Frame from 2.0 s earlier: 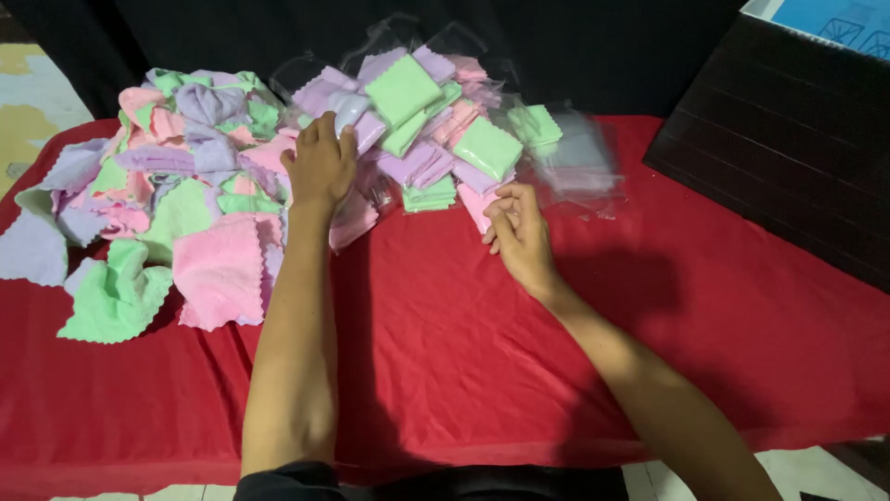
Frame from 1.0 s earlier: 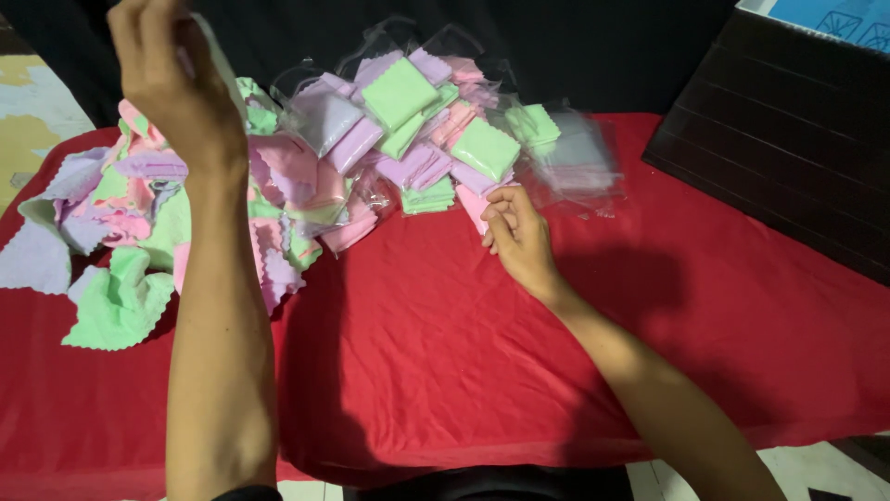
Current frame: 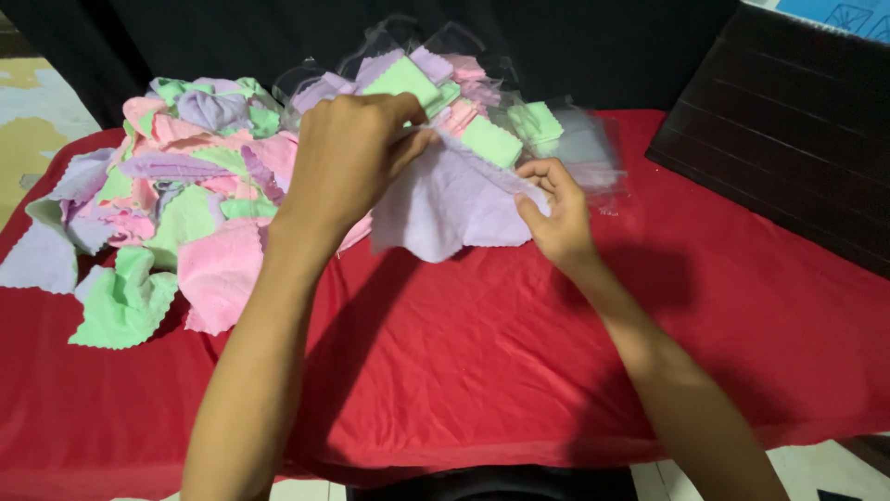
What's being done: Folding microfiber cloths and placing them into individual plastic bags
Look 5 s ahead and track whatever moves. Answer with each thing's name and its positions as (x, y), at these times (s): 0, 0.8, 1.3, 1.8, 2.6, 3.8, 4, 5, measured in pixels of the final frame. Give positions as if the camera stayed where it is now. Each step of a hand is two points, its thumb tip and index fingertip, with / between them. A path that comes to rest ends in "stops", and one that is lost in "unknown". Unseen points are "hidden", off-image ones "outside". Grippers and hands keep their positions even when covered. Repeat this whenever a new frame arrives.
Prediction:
lavender and mint two-sided cloth: (452, 198) (457, 281) (457, 281) (453, 280) (460, 273) (477, 276) (480, 273) (446, 278)
left hand: (428, 139)/(418, 131) (380, 252)/(372, 243) (380, 245)/(382, 231) (378, 229)/(378, 221) (432, 225)/(433, 215) (443, 234)/(447, 224) (442, 232)/(444, 223) (449, 231)/(444, 210)
right hand: (519, 194)/(519, 167) (513, 237)/(511, 228) (500, 228)/(498, 211) (389, 373)/(354, 359) (456, 309)/(445, 300) (424, 366)/(399, 321) (440, 345)/(410, 337) (471, 308)/(465, 269)

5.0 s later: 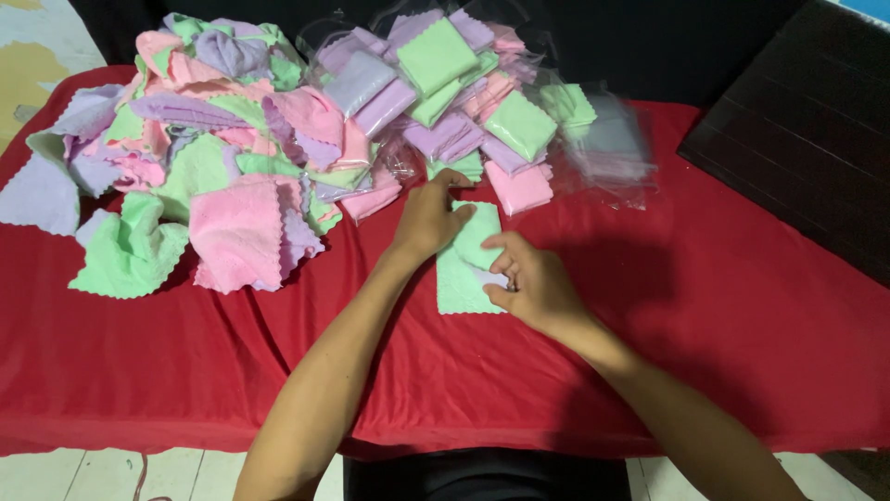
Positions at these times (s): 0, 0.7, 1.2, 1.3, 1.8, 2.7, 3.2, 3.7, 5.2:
lavender and mint two-sided cloth: (469, 259) (465, 254) (477, 262) (476, 263) (468, 262) (462, 241) (464, 243) (469, 261) (473, 270)
left hand: (473, 210)/(469, 187) (449, 212)/(457, 189) (494, 239)/(491, 228) (495, 230)/(491, 220) (467, 219)/(435, 205) (457, 224)/(448, 209) (460, 242)/(459, 210) (448, 248)/(463, 234) (455, 253)/(462, 216)
right hand: (490, 292)/(488, 251) (448, 298)/(442, 300) (447, 340)/(429, 292) (450, 348)/(425, 297) (501, 242)/(492, 226) (483, 220)/(488, 208) (473, 235)/(471, 215) (494, 247)/(483, 231) (504, 230)/(505, 225)

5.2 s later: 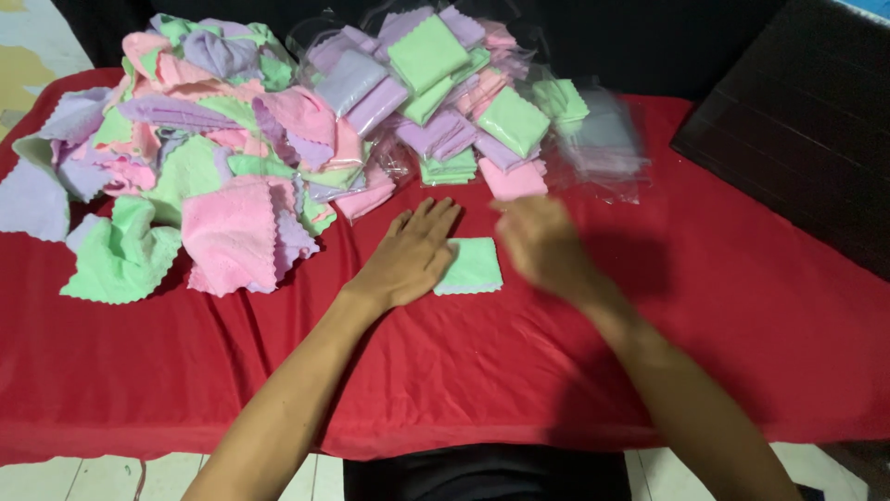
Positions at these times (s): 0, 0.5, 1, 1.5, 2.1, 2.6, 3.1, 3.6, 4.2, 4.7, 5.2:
lavender and mint two-sided cloth: (469, 266) (484, 267) (472, 266) (472, 266) (472, 266) (472, 266) (472, 266) (472, 266) (483, 254) (486, 217) (505, 201)
clear plastic bag: hidden (608, 141) (628, 128) (525, 191) (516, 183) (509, 183) (477, 191) (429, 178) (412, 173) (422, 169) (453, 171)
left hand: (450, 250)/(456, 213) (494, 288)/(500, 251) (492, 224)/(497, 192) (505, 158)/(498, 151) (489, 158)/(474, 160) (472, 145)/(484, 146) (450, 131)/(434, 119) (379, 116)/(370, 98) (373, 122)/(359, 85) (415, 150)/(406, 85) (436, 150)/(455, 103)
right hand: (499, 226)/(500, 221) (596, 165)/(603, 147) (637, 145)/(654, 108) (563, 167)/(538, 164) (555, 177)/(536, 171) (551, 173)/(523, 163) (483, 230)/(466, 188) (498, 211)/(494, 189) (483, 251)/(479, 238) (495, 195)/(480, 194) (511, 185)/(515, 171)

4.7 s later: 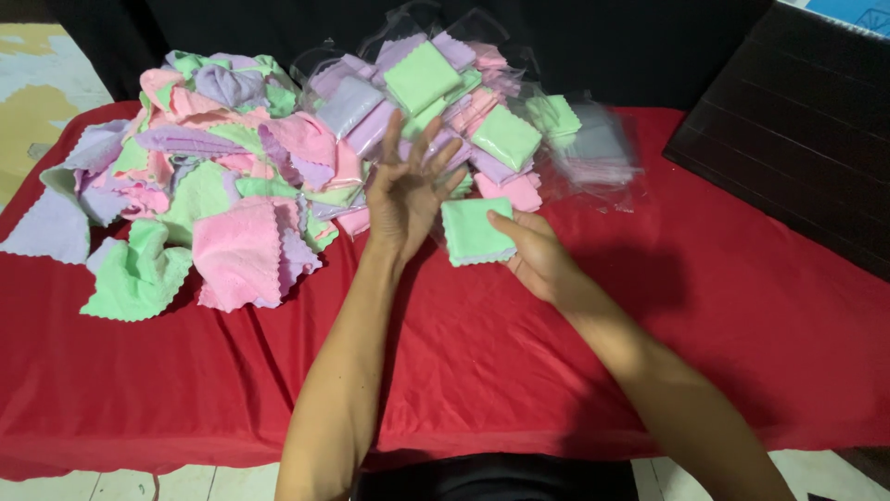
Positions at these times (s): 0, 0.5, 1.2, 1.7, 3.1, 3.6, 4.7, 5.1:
lavender and mint two-sided cloth: (478, 231) (497, 215) (496, 217) (495, 221) (489, 198) (466, 181) (454, 182) (453, 190)
clear plastic bag: (417, 188) (447, 189) (456, 189) (474, 195) (477, 191) (454, 177) (438, 173) (440, 181)
left hand: (409, 170)/(399, 109) (429, 170)/(447, 125) (449, 178)/(460, 132) (479, 187)/(497, 141) (478, 184)/(478, 158) (434, 155)/(472, 154) (391, 155)/(435, 119) (395, 158)/(442, 123)
right hand: (489, 209)/(476, 210) (504, 199)/(509, 186) (504, 201)/(520, 183) (496, 204)/(508, 181) (519, 193)/(538, 169) (469, 245)/(462, 194) (454, 249)/(434, 209) (454, 257)/(449, 197)

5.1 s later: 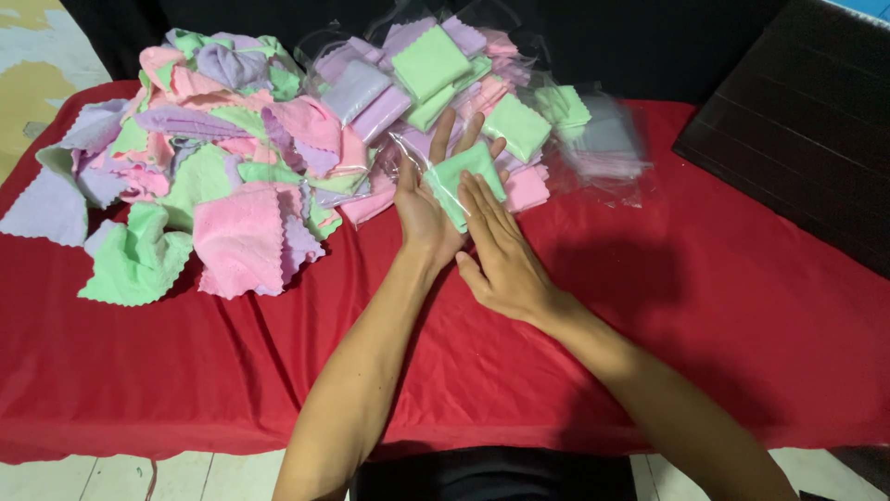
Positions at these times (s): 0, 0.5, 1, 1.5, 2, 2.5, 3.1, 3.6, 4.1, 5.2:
lavender and mint two-sided cloth: (463, 182) (464, 181) (471, 180) (471, 186) (469, 180) (472, 177) (463, 174) (516, 196) (504, 217) (421, 59)
clear plastic bag: (448, 173) (449, 171) (460, 171) (462, 181) (468, 181) (479, 185) (478, 166) (517, 175) (506, 196) (408, 53)
left hand: (402, 148)/(450, 112) (402, 144)/(454, 109) (430, 142)/(481, 123) (433, 155)/(483, 133) (439, 159)/(485, 134) (441, 150)/(480, 146) (424, 148)/(428, 173) (490, 173)/(489, 178) (492, 185)/(477, 205) (384, 52)/(377, 37)
right hand: (459, 250)/(456, 189) (461, 244)/(449, 191) (470, 244)/(465, 178) (463, 248)/(460, 184) (465, 252)/(462, 187) (511, 181)/(489, 158) (507, 207)/(516, 170) (537, 175)/(531, 172) (514, 188)/(515, 195) (546, 184)/(544, 174)

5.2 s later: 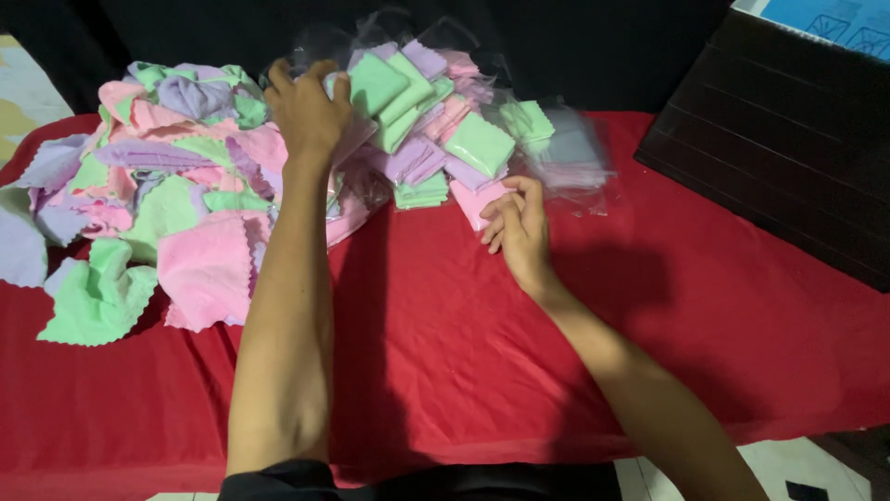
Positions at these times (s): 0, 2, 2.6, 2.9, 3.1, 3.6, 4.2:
lavender and mint two-sided cloth: (374, 85) hidden (352, 91) stops
clear plastic bag: (364, 78) hidden hidden (346, 87) stops
light green and pink two-sided cloth: hidden (340, 139) (428, 189) (444, 169) (443, 264) (439, 248) (460, 296)
left hand: (341, 79)/(334, 64) (358, 34)/(354, 13) (415, 97)/(402, 96) (387, 143)/(384, 137) (364, 233)/(364, 235) (353, 215)/(346, 225) (356, 260)/(357, 270)
right hand: (506, 198)/(505, 188) (476, 214)/(471, 198) (476, 216)/(480, 200) (510, 206)/(513, 193) (500, 257)/(494, 247) (513, 211)/(511, 206) (533, 230)/(522, 218)

